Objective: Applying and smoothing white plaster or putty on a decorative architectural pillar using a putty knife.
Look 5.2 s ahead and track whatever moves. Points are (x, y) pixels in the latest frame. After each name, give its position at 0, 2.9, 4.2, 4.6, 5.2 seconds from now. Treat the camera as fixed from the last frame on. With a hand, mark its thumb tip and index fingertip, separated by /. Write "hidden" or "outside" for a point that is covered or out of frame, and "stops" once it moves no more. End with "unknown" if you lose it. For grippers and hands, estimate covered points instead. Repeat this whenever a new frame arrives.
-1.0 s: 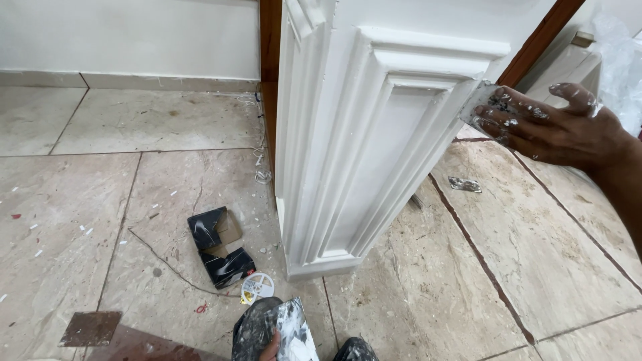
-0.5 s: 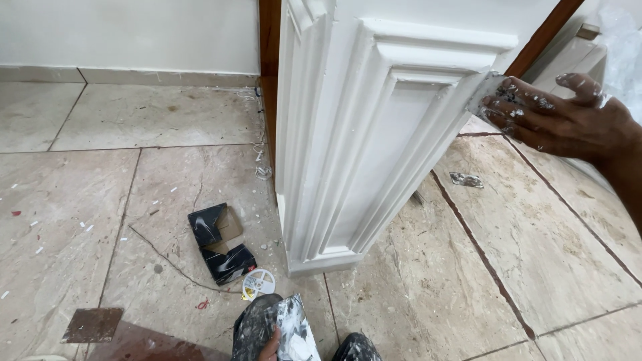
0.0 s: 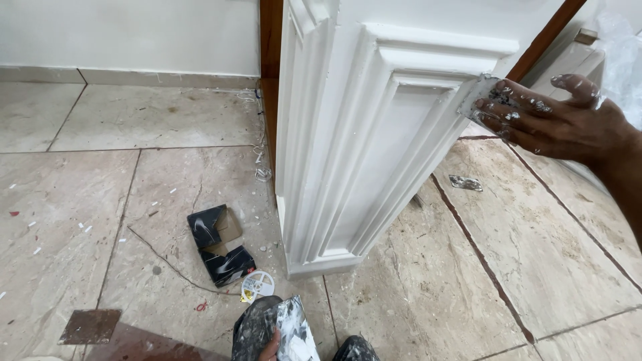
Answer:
small metal putty scraper: (483, 101) (543, 88) hidden hidden (353, 360)
wide metal blade with white putty: (295, 332) hidden (327, 341) (310, 348) (302, 351)
right hand: (513, 132)/(486, 108) (535, 92)/(543, 96) unknown

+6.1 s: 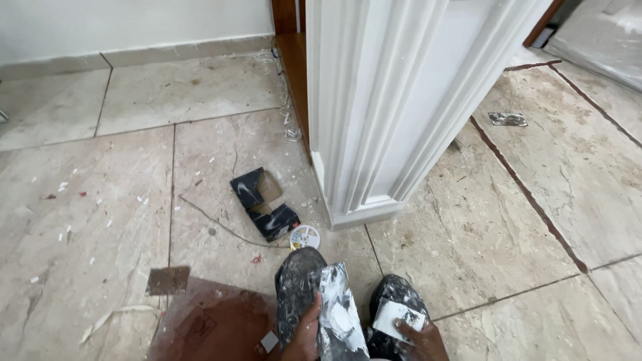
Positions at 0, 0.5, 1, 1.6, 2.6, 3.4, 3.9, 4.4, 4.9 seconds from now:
small metal putty scraper: (398, 321) (406, 209) (378, 138) (352, 269) (356, 305) (389, 223) (376, 151) (362, 146) (361, 147)
wide metal blade with white putty: (340, 315) (324, 311) (329, 309) (312, 305) (322, 319) (303, 303) (303, 309) stops
left hand: (318, 292)/(341, 294) (303, 293)/(330, 294) (307, 290)/(333, 289) (290, 289)/(315, 285) (301, 296)/(325, 294) (281, 289)/(306, 283) (279, 295)/(302, 291) stops
right hand: (397, 319)/(399, 313) (404, 215)/(412, 203) (375, 142)/(381, 129) (349, 272)/(348, 259) (375, 310)/(355, 315) (383, 231)/(381, 220) (396, 157)/(372, 169) (387, 161)/(363, 160) (380, 162)/(363, 159)

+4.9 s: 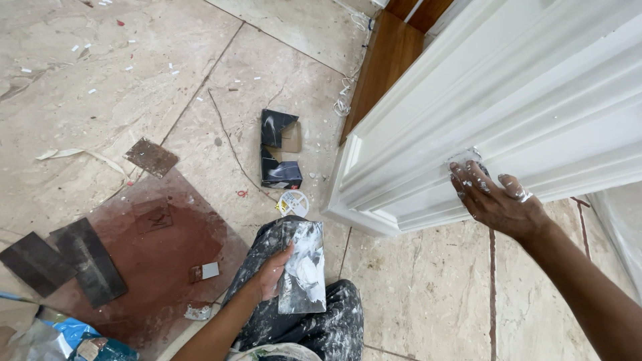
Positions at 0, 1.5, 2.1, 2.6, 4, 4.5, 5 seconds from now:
small metal putty scraper: (467, 166) (470, 167) (469, 184) (475, 173) (371, 306) (368, 308) (467, 201)
wide metal blade with white putty: (302, 268) (301, 265) (308, 264) (306, 264) (326, 284) (324, 286) (308, 264)
left hand: (291, 242)/(312, 250) (290, 241)/(312, 248) (298, 239)/(317, 249) (295, 238)/(313, 246) (321, 253)/(341, 264) (325, 253)/(342, 267) (299, 241)/(318, 248)
right hand: (475, 192)/(460, 178) (476, 195)/(459, 179) (461, 184)/(462, 183) (469, 172)/(480, 169) (377, 311)/(367, 302) (386, 315)/(361, 313) (483, 217)/(460, 204)

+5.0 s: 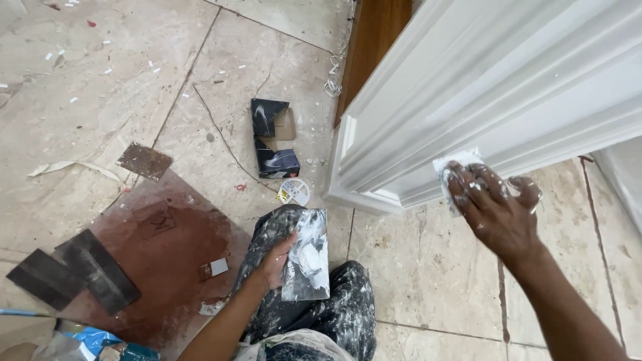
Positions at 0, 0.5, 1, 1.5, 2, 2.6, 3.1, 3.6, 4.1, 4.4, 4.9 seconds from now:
small metal putty scraper: (460, 176) (462, 145) (452, 155) (463, 154) (459, 152) (452, 136) (458, 135) (459, 155) (369, 300) (425, 229) (458, 143)
wide metal blade with white putty: (306, 255) (305, 257) (304, 256) (303, 255) (302, 254) (304, 255) (304, 254) (302, 253) (337, 275) (326, 260) (308, 266)
left hand: (295, 232)/(315, 237) (294, 234)/(315, 238) (293, 233)/(315, 238) (292, 233)/(313, 236) (291, 233)/(313, 236) (292, 233)/(313, 237) (290, 231)/(311, 236) (290, 231)/(312, 235) (332, 250)/(353, 259) (316, 237)/(339, 244) (299, 244)/(320, 250)
right hand: (477, 191)/(453, 181) (460, 175)/(452, 147) (453, 180)/(442, 158) (459, 180)/(456, 156) (452, 175)/(453, 153) (445, 165)/(446, 159) (457, 166)/(459, 154) (451, 177)/(459, 161) (376, 310)/(373, 298) (435, 244)/(413, 235) (461, 170)/(458, 154)

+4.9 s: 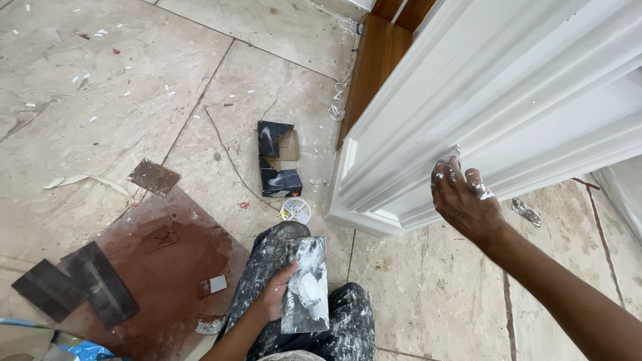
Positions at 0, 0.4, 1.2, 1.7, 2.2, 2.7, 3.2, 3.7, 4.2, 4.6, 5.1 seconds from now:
small metal putty scraper: (447, 161) (450, 206) (367, 306) (349, 310) (377, 312) (377, 312) (364, 313) (430, 249) (459, 160) (461, 157) (465, 157)
wide metal blade with white putty: (305, 285) (309, 284) (322, 284) (319, 297) (328, 294) (327, 292) (321, 296) (293, 269) stops
left hand: (295, 262)/(316, 268) (300, 260)/(320, 266) (314, 258)/(336, 271) (310, 276)/(331, 287) (320, 268)/(336, 281) (319, 265)/(333, 277) (320, 265)/(333, 278) (285, 244)/(301, 252) (278, 245)/(298, 250) stops
right hand: (452, 187)/(448, 173) (464, 235)/(437, 207) (366, 306)/(364, 296) (345, 310)/(342, 303) (372, 311)/(373, 307) (373, 319)/(375, 314) (370, 320)/(359, 317) (420, 254)/(429, 243) (448, 186)/(445, 162) (453, 183)/(450, 158) (462, 184)/(454, 165)

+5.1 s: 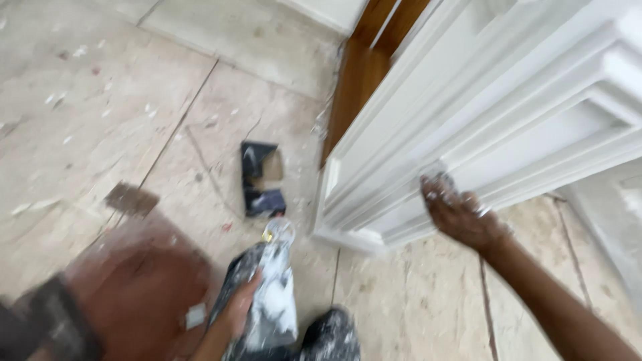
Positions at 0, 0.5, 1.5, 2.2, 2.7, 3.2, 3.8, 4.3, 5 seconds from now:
small metal putty scraper: (437, 180) (324, 311) (419, 180) (415, 190) (411, 183) (419, 201) (436, 181) stops
wide metal blade with white putty: (272, 298) (295, 288) (265, 311) (264, 303) (267, 299) (267, 304) stops
left hand: (256, 277)/(275, 278) (292, 297)/(304, 295) (254, 284)/(279, 291) (254, 278)/(277, 284) (257, 273)/(278, 280) (255, 277)/(278, 284) (248, 281)/(273, 287) stops
right hand: (436, 207)/(427, 189) (344, 307)/(343, 303) (426, 202)/(417, 190) (409, 193)/(420, 189) (403, 180)/(415, 178) (418, 216)/(415, 201) (430, 202)/(431, 182) (429, 198)/(430, 182) (424, 205)/(428, 184)

